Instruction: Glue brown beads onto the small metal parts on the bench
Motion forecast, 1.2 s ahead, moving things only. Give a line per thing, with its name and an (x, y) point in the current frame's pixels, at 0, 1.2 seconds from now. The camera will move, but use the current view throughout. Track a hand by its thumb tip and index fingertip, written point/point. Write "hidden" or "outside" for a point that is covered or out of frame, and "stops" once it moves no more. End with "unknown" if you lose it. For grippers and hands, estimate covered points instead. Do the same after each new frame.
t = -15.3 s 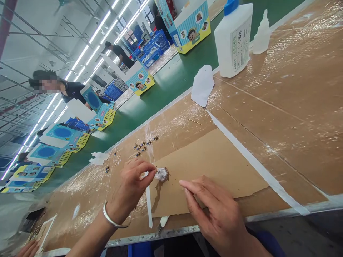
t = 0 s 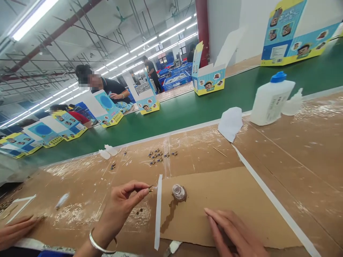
small metal part: (151, 188) (177, 186)
left hand: (149, 191)/(149, 189) (176, 186)/(176, 188)
right hand: (214, 225)/(208, 211) (221, 222)/(214, 210)

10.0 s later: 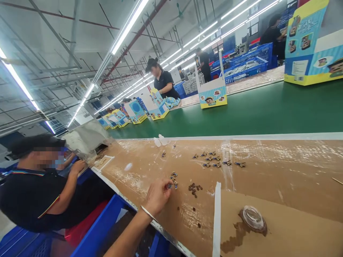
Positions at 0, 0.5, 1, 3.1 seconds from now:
small metal part: (170, 186) (187, 198) (225, 211) (191, 225)
left hand: (169, 190)/(175, 185) (187, 198)/(184, 196) (223, 214)/(221, 211) (193, 227)/(184, 224)

